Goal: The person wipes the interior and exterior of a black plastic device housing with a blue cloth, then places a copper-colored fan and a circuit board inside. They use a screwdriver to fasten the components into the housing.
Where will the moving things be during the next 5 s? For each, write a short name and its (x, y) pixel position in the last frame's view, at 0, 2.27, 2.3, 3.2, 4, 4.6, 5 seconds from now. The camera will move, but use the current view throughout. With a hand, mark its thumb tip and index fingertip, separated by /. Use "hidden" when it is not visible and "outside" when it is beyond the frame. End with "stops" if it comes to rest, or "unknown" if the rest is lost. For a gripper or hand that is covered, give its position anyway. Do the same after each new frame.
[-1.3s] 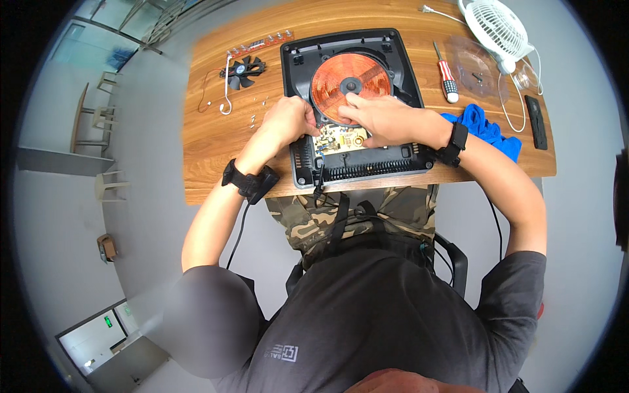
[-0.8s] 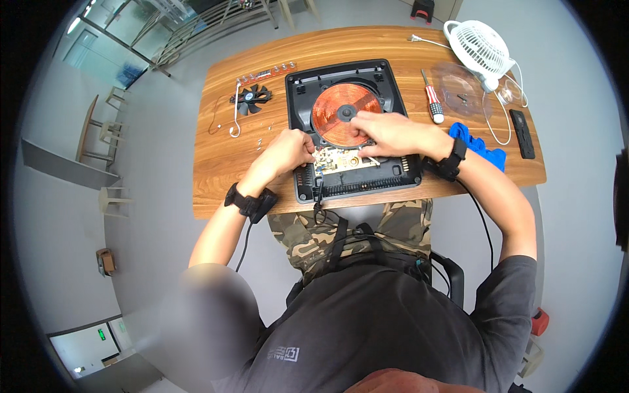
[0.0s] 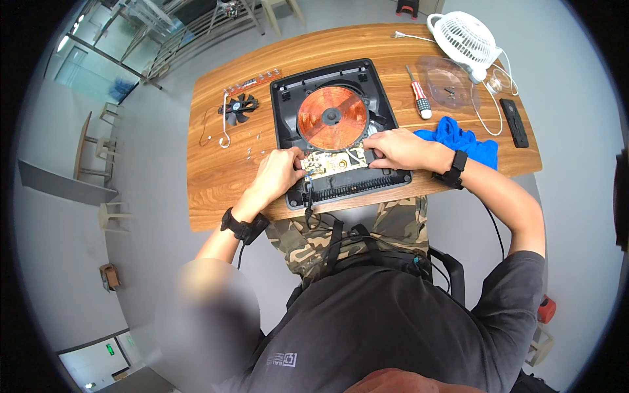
left hand: (304, 173)/(301, 160) (308, 183)/(307, 174) (308, 183)/(307, 174) (310, 185)/(308, 176) (310, 183)/(307, 173) (309, 183)/(308, 163) (308, 184)/(310, 161)
right hand: (374, 169)/(372, 153) (383, 166)/(378, 153) stops

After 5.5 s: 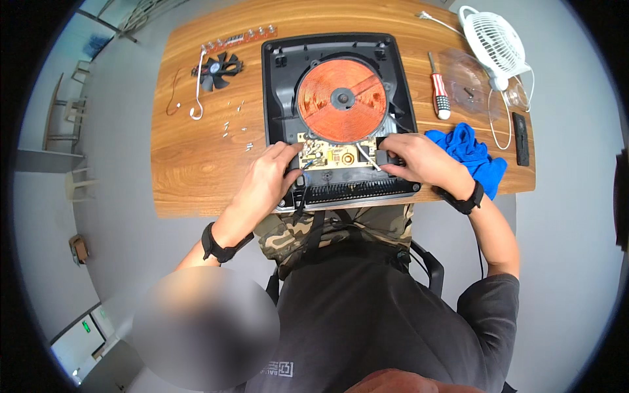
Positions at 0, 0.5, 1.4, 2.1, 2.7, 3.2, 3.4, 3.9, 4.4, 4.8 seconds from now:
screwdriver with stars-and-stripes handle: (438, 89) (438, 89) (442, 85) (433, 74) (390, 64) (358, 93) (359, 95) (361, 94) (360, 99) (352, 113)
small silver screw: hidden hidden hidden hidden hidden (293, 95) (293, 96) (293, 91) (296, 109) (302, 143)
left hand: (298, 173)/(304, 147) (287, 162)/(292, 146) (231, 96)/(228, 93) (237, 93)/(236, 89) (279, 84)/(280, 80) (288, 96)/(291, 91) (289, 97)/(292, 93) (285, 90)/(291, 91) (293, 111)/(295, 110) (298, 136)/(304, 129)
right hand: (388, 169)/(388, 152) (388, 167)/(389, 151) (442, 94)/(452, 90) (432, 87)/(436, 85) (419, 86)/(420, 60) (387, 113)/(386, 82) (387, 113)/(386, 85) (388, 112)/(387, 84) (381, 108)/(385, 86) (372, 121)/(371, 91)

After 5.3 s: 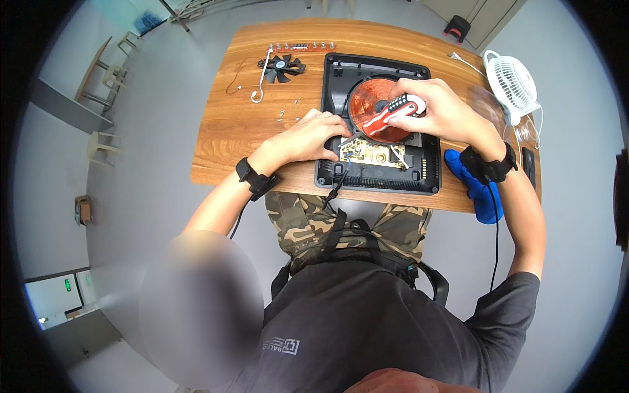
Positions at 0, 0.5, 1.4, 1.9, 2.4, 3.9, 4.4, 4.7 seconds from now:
screwdriver with stars-and-stripes handle: (384, 119) (390, 121) (390, 113) (388, 117) (381, 121) (369, 124) stops
right hand: (393, 124)/(392, 102) (403, 126)/(403, 108) (406, 119)/(405, 99) (404, 122)/(403, 103) (393, 126)/(391, 107) (381, 129)/(376, 110) stops

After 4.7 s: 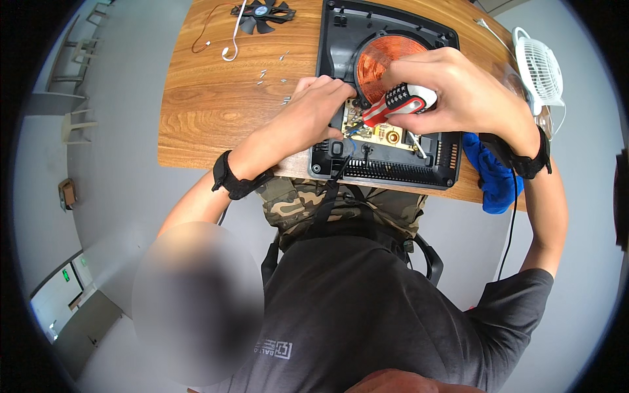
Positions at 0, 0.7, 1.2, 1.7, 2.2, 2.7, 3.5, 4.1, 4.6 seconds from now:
screwdriver with stars-and-stripes handle: (385, 108) (375, 113) (361, 110) (362, 114) (359, 121) (360, 113) (365, 107) (362, 117) (363, 116)
left hand: (339, 136)/(355, 97) (340, 132)/(355, 96) (336, 133)/(351, 96) (338, 133)/(345, 101) (334, 134)/(345, 103) (336, 138)/(348, 106) (337, 134)/(343, 102) stops
right hand: (402, 120)/(398, 91) (383, 128)/(387, 95) (369, 110)/(384, 85) (358, 108)/(374, 78) (352, 113)/(378, 90) (357, 118)/(366, 97) (362, 101)/(382, 79) (352, 113)/(364, 84) (353, 112)/(361, 75)

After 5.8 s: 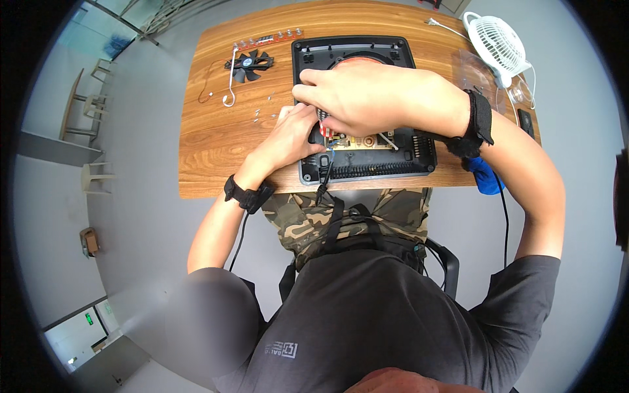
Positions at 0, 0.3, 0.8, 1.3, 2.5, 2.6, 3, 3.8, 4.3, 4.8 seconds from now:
screwdriver with stars-and-stripes handle: (325, 124) (327, 130) (326, 129) (325, 129) (334, 127) (334, 128) (327, 88) (348, 65) (350, 69) (352, 70)
right hand: (331, 122)/(316, 96) (325, 123)/(328, 100) (330, 136)/(336, 113) (326, 130)/(335, 111) (343, 132)/(339, 107) (342, 135)/(337, 109) (339, 98)/(349, 72) (362, 65)/(373, 51) (365, 67)/(371, 51) (367, 67)/(369, 51)

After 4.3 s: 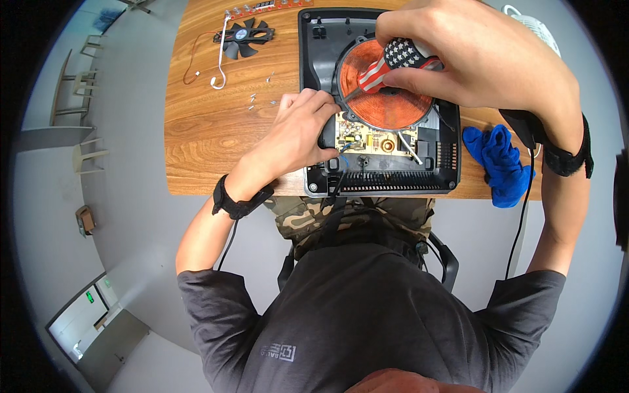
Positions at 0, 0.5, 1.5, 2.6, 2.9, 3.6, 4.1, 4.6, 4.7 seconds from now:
screwdriver with stars-and-stripes handle: (383, 70) (384, 70) (407, 96) (423, 111) (427, 112) (403, 79) (409, 83) stops
small silver screw: hidden hidden hidden hidden hidden (330, 88) (338, 94) stops
left hand: (330, 152)/(340, 111) (329, 152)/(338, 111) (254, 125)/(254, 117) (274, 67)/(269, 63) (273, 65)/(271, 61) (324, 91)/(326, 85) (333, 100)/(333, 91) (339, 104)/(338, 91) (338, 103)/(339, 91)
right hand: (408, 73)/(416, 49) (408, 71)/(411, 46) (416, 106)/(432, 62) (439, 120)/(438, 80) (444, 119)/(445, 83) (425, 91)/(427, 46) (426, 101)/(430, 54) (425, 99)/(428, 52) (422, 98)/(426, 52)

